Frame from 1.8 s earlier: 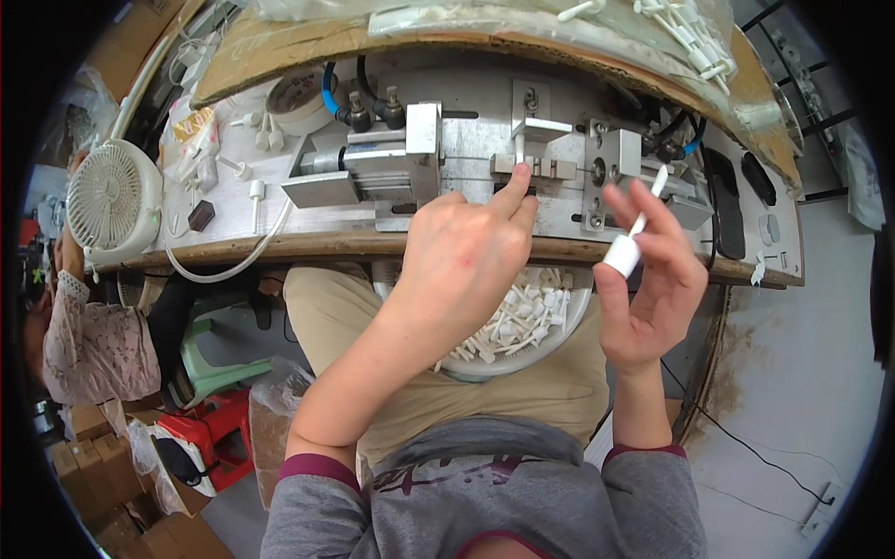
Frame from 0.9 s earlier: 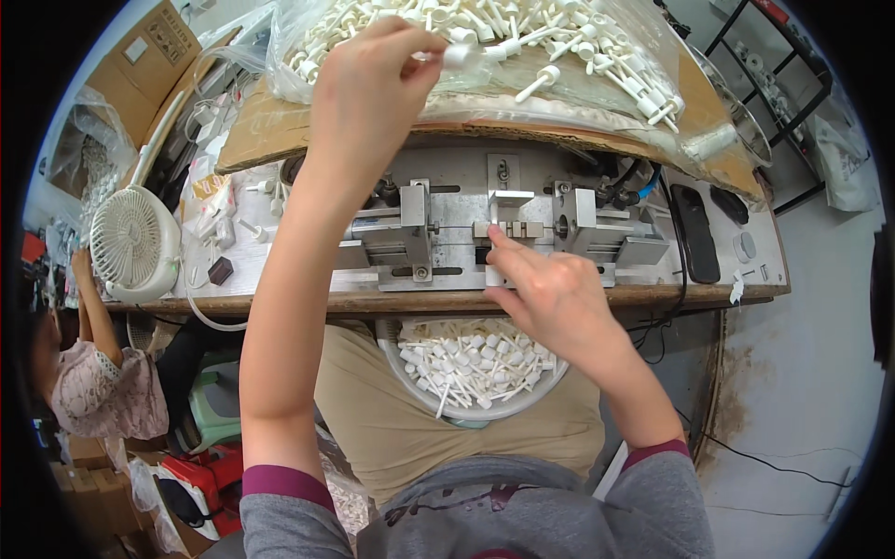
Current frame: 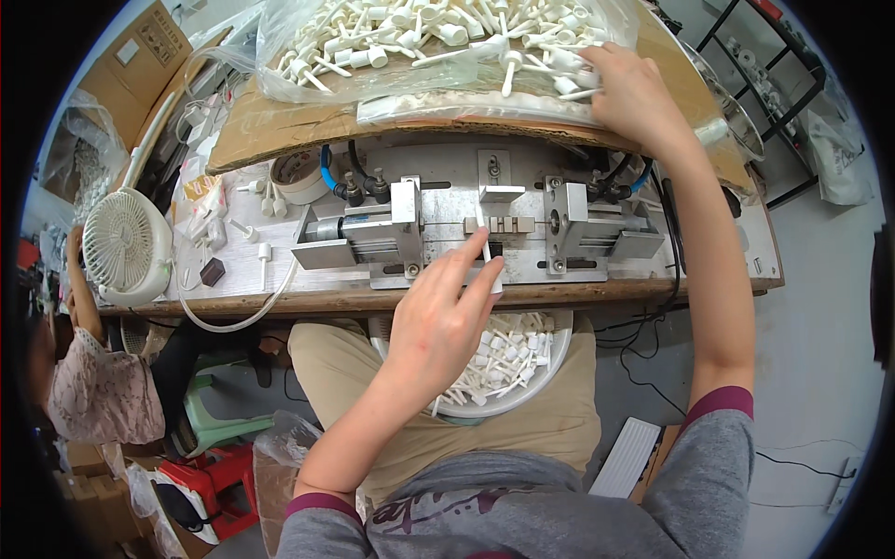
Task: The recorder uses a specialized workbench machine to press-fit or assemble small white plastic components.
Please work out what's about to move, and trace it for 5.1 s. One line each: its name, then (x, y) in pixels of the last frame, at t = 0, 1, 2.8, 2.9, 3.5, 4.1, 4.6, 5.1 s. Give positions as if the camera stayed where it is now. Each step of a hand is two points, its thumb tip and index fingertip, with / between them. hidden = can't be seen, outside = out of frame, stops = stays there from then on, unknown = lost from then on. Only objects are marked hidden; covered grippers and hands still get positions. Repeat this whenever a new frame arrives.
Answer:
white plastic stem with cap: (487, 249) (497, 229) (490, 210) (489, 211) hidden hidden hidden hidden
white plastic stem with cap: hidden (613, 30) (649, 154) (647, 174) (628, 244) (621, 254) (612, 259) (610, 258)
white plastic stem with cap: hidden hidden (591, 162) (583, 192) (486, 266) (490, 215) hidden hidden
white plastic stem with cap: hidden hidden (600, 144) (591, 173) (578, 229) (569, 242) (493, 237) hidden
left hand: (485, 294)/(494, 263) (509, 296)/(504, 251) (489, 284)/(491, 260) (493, 286)/(495, 256) (488, 308)/(490, 269) (494, 290)/(502, 256) (493, 295)/(499, 269) (497, 286)/(499, 253)
right hand: (611, 91)/(586, 55) (627, 20)/(611, 22) (639, 157)/(596, 150) (632, 189)/(591, 179) (607, 251)/(588, 229) (598, 263)/(580, 244) (593, 269)/(573, 278) (619, 272)/(612, 252)

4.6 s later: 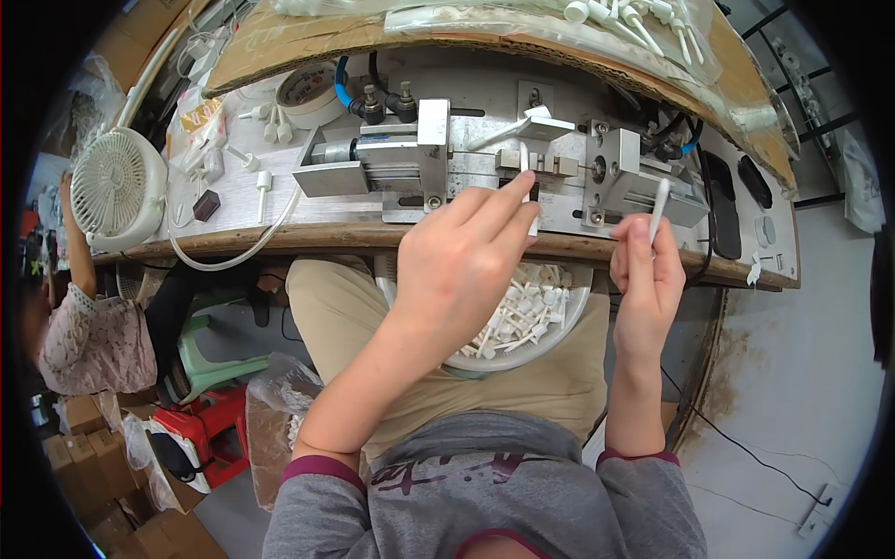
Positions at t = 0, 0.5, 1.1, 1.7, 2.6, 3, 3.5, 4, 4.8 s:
white plastic stem with cap: (656, 219) (653, 218) (631, 158) (555, 138) (429, 123) (498, 197) (555, 204) (520, 187) hidden
left hand: (521, 241)/(532, 212) (525, 231)/(530, 195) (578, 303)/(570, 266) (523, 296)/(522, 281) (514, 287)/(513, 267) (512, 316)/(517, 288) (492, 341)/(490, 302) (464, 170)/(494, 139) (573, 112)/(514, 113)
right hand: (635, 226)/(611, 233) (662, 235)/(654, 212) (669, 193)/(644, 138) (461, 76)/(472, 48) (425, 148)/(430, 109) (504, 227)/(502, 194) (546, 244)/(556, 215) (522, 227)/(532, 210) (501, 322)/(506, 278)

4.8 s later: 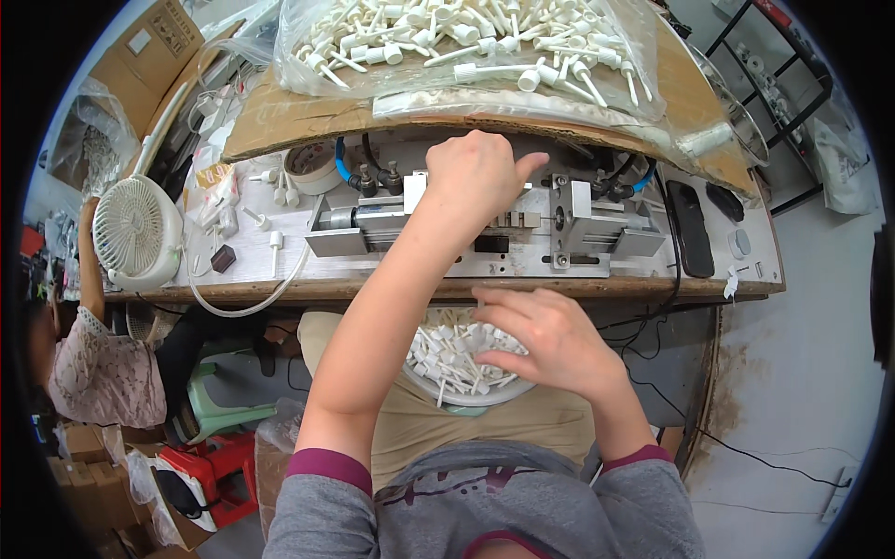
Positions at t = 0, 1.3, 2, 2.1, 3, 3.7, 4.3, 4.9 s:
white plastic stem with cap: hidden hidden (516, 240) (506, 247) (492, 206) hidden hidden hidden
white plastic stem with cap: hidden (579, 64) (561, 220) (558, 239) (569, 249) (494, 208) hidden hidden
white plastic stem with cap: hidden (592, 51) (588, 192) (585, 207) (598, 221) (609, 233) (506, 237) (499, 239)
white plastic stem with cap: (480, 71) (480, 71) (480, 71) (480, 71) (480, 71) (480, 70) (481, 69) (489, 127)
left hand: (537, 169)/(487, 175) (488, 280)/(497, 258) (524, 279)/(523, 226) (511, 282)/(510, 226) (505, 286)/(509, 246) (489, 277)/(496, 252) (480, 68)/(467, 40) (497, 167)/(494, 123)
right hand: (484, 357)/(486, 319) (587, 66)/(596, 50) (588, 206)/(572, 181) (591, 220)/(574, 194) (595, 237)/(590, 212) (589, 246)/(609, 206) (509, 287)/(512, 267) (502, 287)/(506, 266)

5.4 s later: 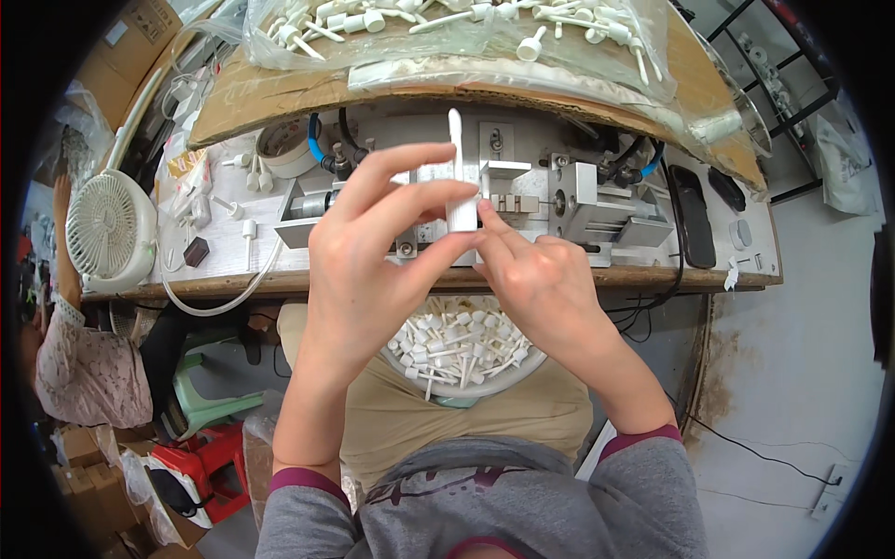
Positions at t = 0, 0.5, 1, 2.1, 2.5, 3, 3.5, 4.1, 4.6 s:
white plastic stem with cap: (459, 182) (492, 223) (482, 187) (485, 284) hidden hidden hidden hidden hidden
bunch of white plastic stems: hidden hidden (588, 31) (645, 8) (591, 106) (566, 241) (573, 248) (595, 256) (584, 265)
white plastic stem with cap: hidden hidden hidden hidden hidden (478, 264) (468, 337) (495, 280) (478, 353)
white plastic stem with cap: hidden hidden hidden hidden (570, 113) (561, 226) (534, 255) (486, 193) (483, 236)
white plastic stem with cap: hidden hidden hidden hidden hidden hidden hidden (553, 265) (543, 320)
left hand: (461, 235)/(465, 188) (488, 282)/(492, 255) (480, 266)/(482, 243) (489, 348)/(490, 315) (526, 242)/(530, 152) (494, 301)/(481, 274) (519, 302)/(524, 266) (479, 267)/(487, 243) (519, 349)/(543, 303)
right hand: (504, 270)/(500, 253) (629, 37)/(624, 10) (593, 45)/(577, 15) (621, 2)/(620, 3) (564, 107)/(552, 102) (553, 233)/(536, 235) (549, 240)/(509, 257) (600, 239)/(586, 237) (573, 252)/(557, 254)

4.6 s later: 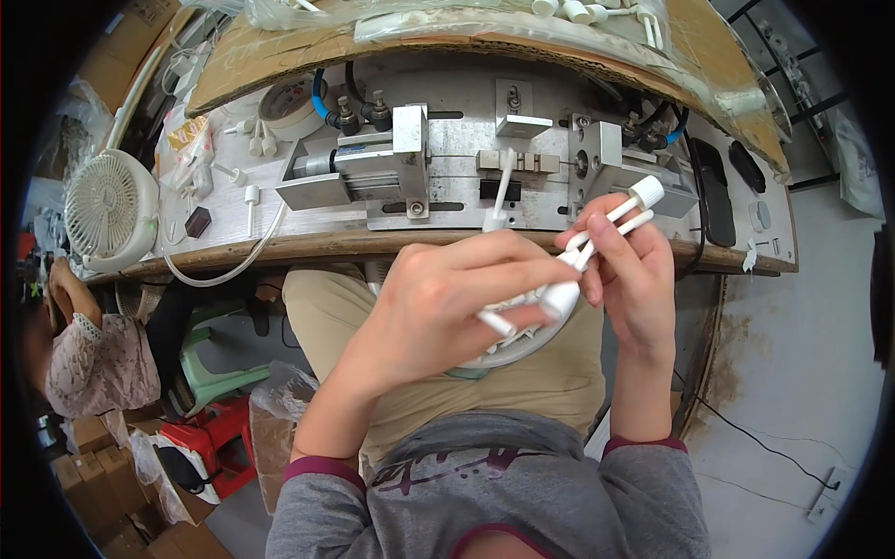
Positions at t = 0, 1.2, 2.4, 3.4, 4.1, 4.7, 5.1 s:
bunch of white plastic stems: (608, 231) (587, 272) hidden hidden hidden hidden hidden
white plastic stem with cap: (494, 321) hidden (485, 291) (515, 275) (216, 260) (438, 319) (530, 334)
white plastic stem with cap: (566, 286) (503, 183) hidden hidden hidden hidden hidden
left hand: (538, 319)/(566, 269) (555, 303)/(565, 244) (498, 257)/(508, 220) (505, 269)/(509, 236) (204, 246)/(221, 231) (455, 316)/(478, 300) (527, 333)/(541, 321)
right hand: (598, 216)/(580, 218) (589, 260)/(590, 203) (585, 254)/(572, 221) outside (458, 551)/(438, 528) outside (637, 341)/(664, 311)

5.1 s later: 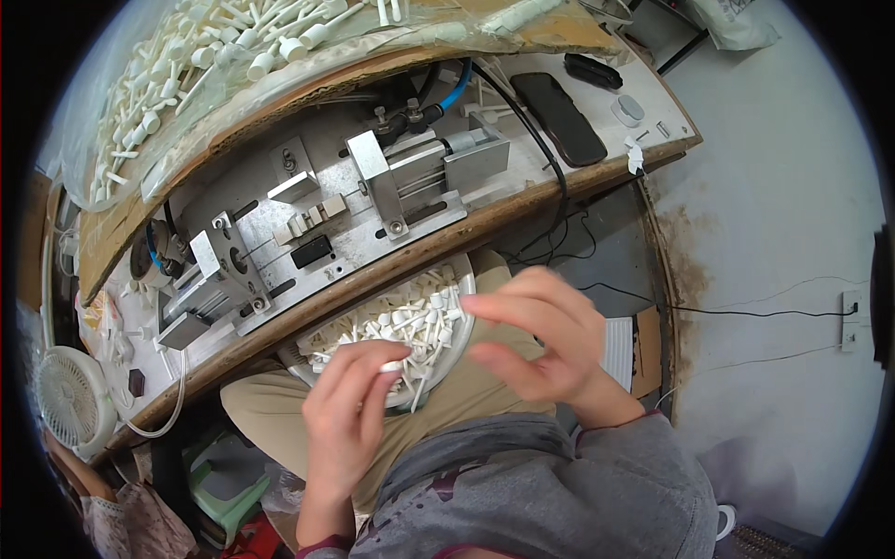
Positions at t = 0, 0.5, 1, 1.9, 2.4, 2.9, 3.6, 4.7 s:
white plastic stem with cap: (393, 366) (587, 151) (618, 110) hidden hidden hidden hidden hidden
bunch of white plastic stems: hidden hidden hidden hidden hidden (280, 29) (335, 183) (424, 219)
white plastic stem with cap: hidden hidden hidden hidden hidden hidden (327, 281) (297, 221)
left hand: (390, 367)/(397, 351) (444, 362)/(418, 285) (404, 386)/(366, 340) (414, 389)/(394, 346) (416, 388)/(400, 346) (421, 388)/(412, 346) (329, 333)/(309, 300) (321, 285)/(311, 264)
right hand: (477, 333)/(479, 294) (617, 152)/(612, 150) (621, 99)/(648, 90) (550, 80)/(608, 47) (315, 20)/(280, 17) (295, 44)/(291, 20) (349, 203)/(299, 175) (429, 166)/(407, 165)

